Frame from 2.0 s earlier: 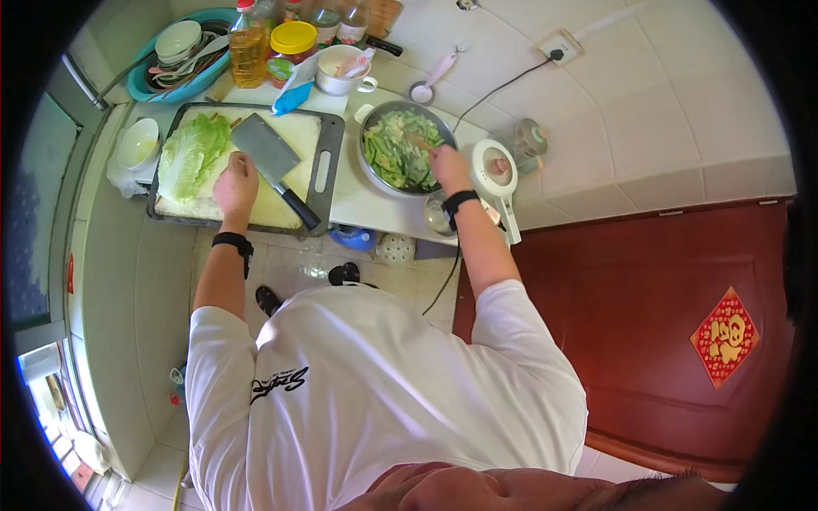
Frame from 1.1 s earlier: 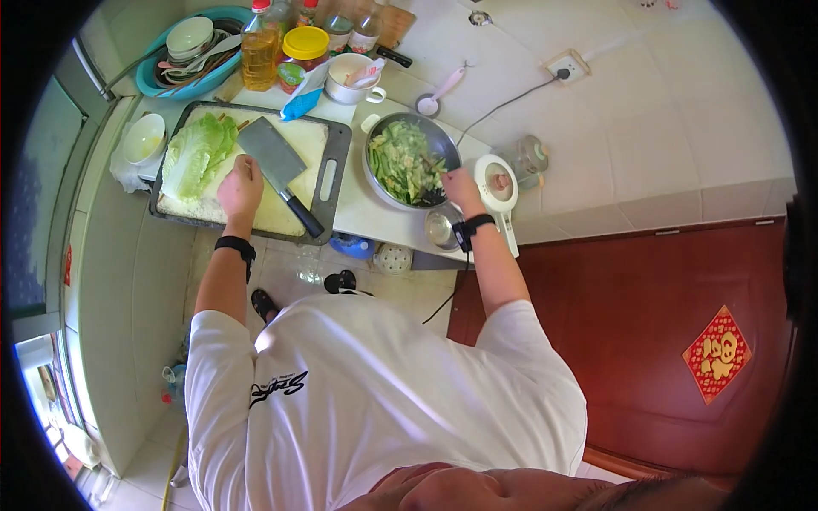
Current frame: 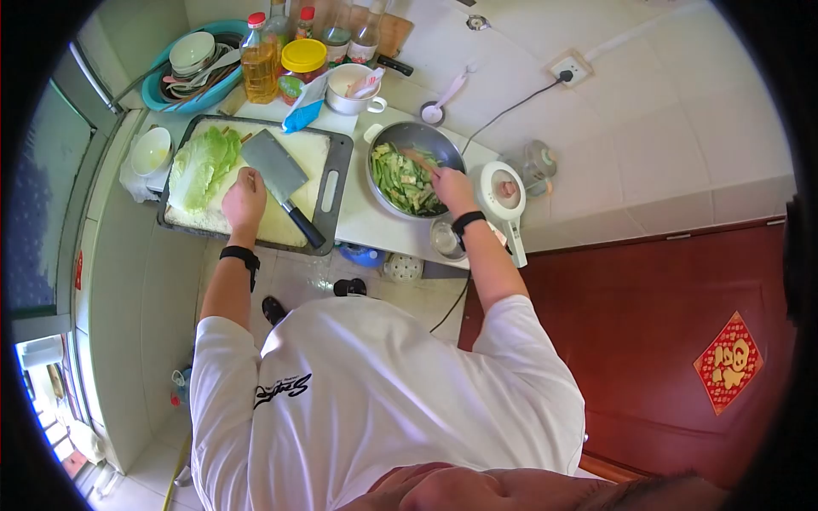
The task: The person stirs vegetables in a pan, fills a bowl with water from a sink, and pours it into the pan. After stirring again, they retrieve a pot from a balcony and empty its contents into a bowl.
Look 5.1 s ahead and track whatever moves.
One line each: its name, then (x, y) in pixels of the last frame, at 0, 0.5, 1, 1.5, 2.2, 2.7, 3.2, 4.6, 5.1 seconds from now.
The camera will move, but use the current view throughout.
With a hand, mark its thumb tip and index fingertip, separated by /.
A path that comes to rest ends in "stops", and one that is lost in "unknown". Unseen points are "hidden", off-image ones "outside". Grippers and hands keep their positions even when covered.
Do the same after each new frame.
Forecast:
wooden spatula: (426, 164) (419, 160) (412, 171) (408, 172) (430, 187) (466, 185) (468, 180) (457, 180) (472, 218)
small stainless steel bowl: (447, 238) (447, 238) (447, 238) (447, 238) (447, 238) (447, 238) (447, 238) (431, 276) (411, 427)
left hand: (257, 172)/(254, 174) (258, 174)/(255, 177) (258, 174)/(255, 176) (260, 174)/(257, 177) (259, 173)/(256, 175) (259, 175)/(256, 177) (332, 204)/(328, 198) (427, 299)/(425, 296) (423, 436)/(422, 432)
right hand: (434, 172)/(436, 172) (437, 177)/(434, 170) (434, 180)/(425, 174) (436, 180)/(423, 173) (453, 185)/(448, 184) (485, 176)/(484, 176) (482, 167)/(482, 167) (477, 192)/(473, 181) (427, 385)/(420, 386)

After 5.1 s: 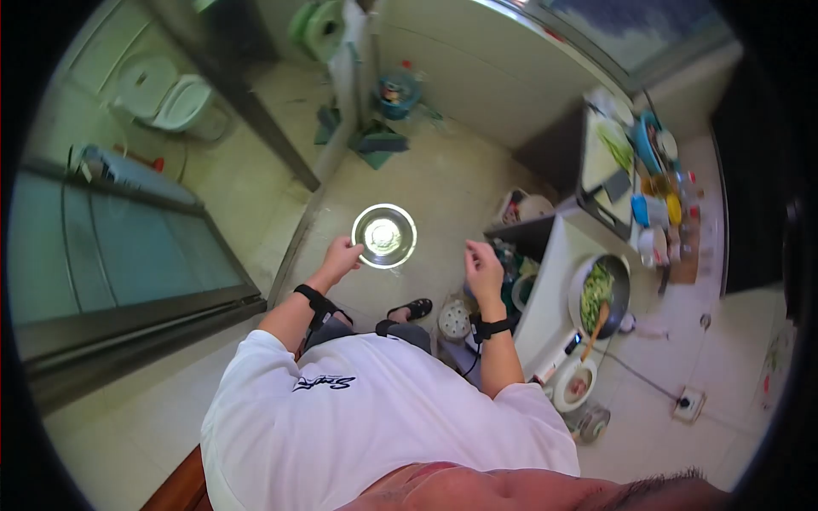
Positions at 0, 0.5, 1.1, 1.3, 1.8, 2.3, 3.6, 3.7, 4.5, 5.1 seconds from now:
small stainless steel bowl: (383, 236) (206, 231) (152, 147) (150, 120) (188, 27) outside outside outside outside (180, 45)
left hand: (363, 247)/(365, 250) (218, 246)/(224, 248) (164, 169)/(168, 172) (160, 143)/(164, 146) (191, 45)/(195, 49) outside/(267, 1) outside/(295, 7) outside/(294, 7) outside (201, 52)/(204, 60)
right hand: (469, 253)/(470, 245) (254, 234)/(255, 229) (167, 124)/(169, 122) (190, 86)/(195, 87) outside outside outside outside outside (160, 144)/(157, 154)

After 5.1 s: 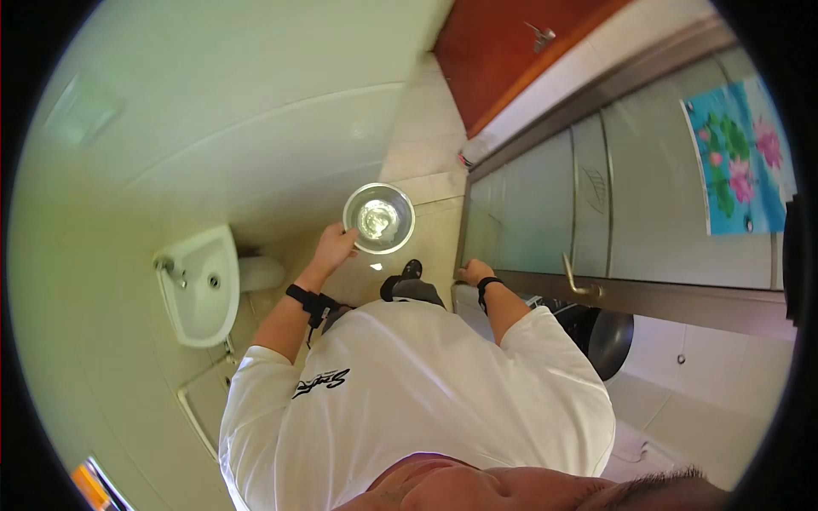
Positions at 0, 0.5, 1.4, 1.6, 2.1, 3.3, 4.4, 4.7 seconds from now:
small stainless steel bowl: (378, 218) (478, 148) (435, 33) (412, 23) outside outside outside outside
left hand: (357, 232)/(360, 235) (466, 156)/(466, 162) (433, 39)/(433, 46) (409, 27)/(410, 33) outside outside outside outside
right hand: (459, 273)/(468, 273) (476, 215)/(479, 217) (485, 102)/(488, 106) (481, 85)/(485, 90) (467, 76)/(471, 80) (433, 38)/(434, 40) (411, 23)/(414, 27) (422, 26)/(425, 30)

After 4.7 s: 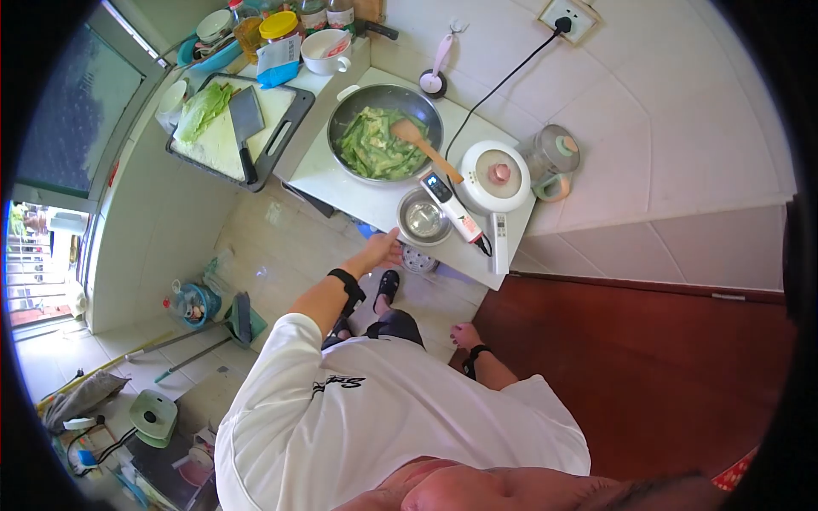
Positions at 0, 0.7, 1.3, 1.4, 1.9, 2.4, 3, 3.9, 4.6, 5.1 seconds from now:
left hand: (398, 230)/(398, 246) (248, 375)/(249, 379) (241, 362)/(244, 364) (236, 354)/(239, 356) (208, 293)/(210, 298) (197, 295)/(199, 296) (187, 291)/(188, 294) (191, 292)/(192, 293) (187, 297)/(190, 302) (179, 282)/(182, 285)
right hand: (451, 327)/(450, 333) (380, 324)/(382, 330) (393, 349)/(397, 355) (381, 334)/(385, 339) (331, 253)/(338, 258) (349, 290)/(354, 298) (314, 278)/(319, 287) (329, 308)/(333, 318) (318, 293)/(323, 299) (318, 281)/(328, 283)

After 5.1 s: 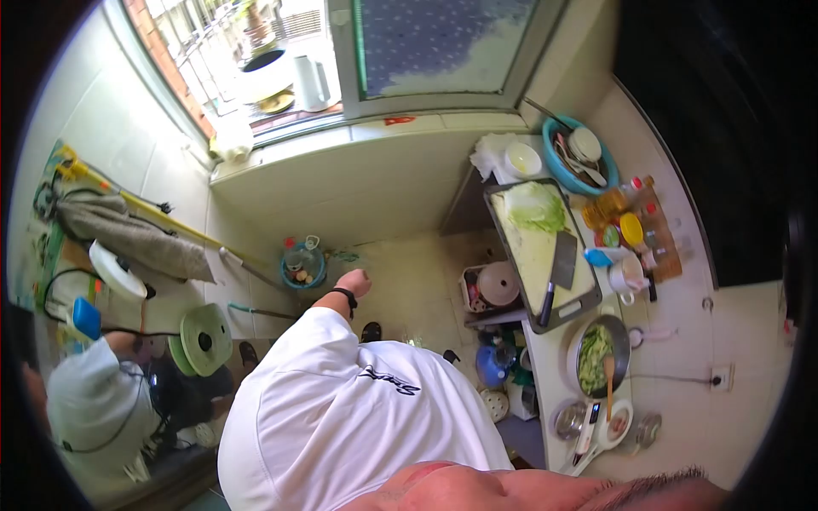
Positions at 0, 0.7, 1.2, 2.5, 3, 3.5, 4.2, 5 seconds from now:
white ceramic bowl: (521, 160) (521, 160) (521, 160) (525, 162) (596, 241) (630, 329) (621, 334) (624, 343)
left hand: (366, 282)/(362, 283) (365, 229)/(368, 233) (338, 157)/(342, 158) (512, 155)/(510, 155) (589, 224)/(587, 224) (621, 321)/(628, 304) (622, 334)/(627, 316) (622, 351)/(626, 334)
right hand: (464, 392)/(465, 399) (477, 371)/(481, 376) (476, 376)/(479, 381) (424, 411)/(419, 414) (538, 425)/(539, 426) (624, 411)/(633, 409) (611, 403)/(614, 400) (616, 385)/(618, 380)

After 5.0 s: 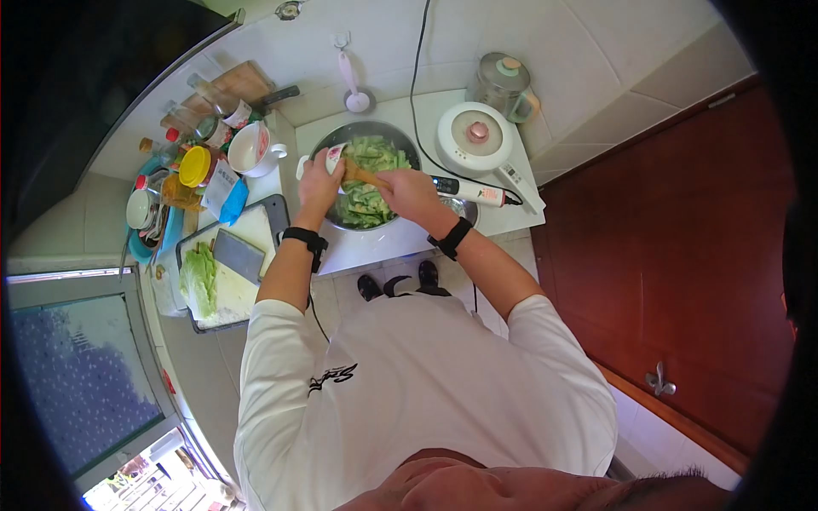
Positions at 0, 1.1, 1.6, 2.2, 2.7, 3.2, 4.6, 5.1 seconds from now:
wooden spatula: (368, 178) (376, 177) (362, 174) (377, 176) (383, 187) (370, 171) (379, 182) (386, 181)
white ceramic bowl: (332, 161) (348, 160) (344, 161) (345, 165) (352, 170) (346, 168) (336, 169) (330, 164)
left hand: (343, 163)/(324, 151) (340, 166)/(329, 142) (323, 168)/(316, 144) (319, 175)/(323, 157) (325, 179)/(330, 154) (323, 175)/(325, 156) (324, 170)/(314, 162) (311, 162)/(308, 160)
right hand: (382, 189)/(379, 181) (396, 189)/(395, 188) (397, 189)/(395, 181) (413, 192)/(409, 181) (416, 193)/(411, 182) (400, 190)/(396, 185) (407, 199)/(399, 192) (424, 201)/(413, 190)

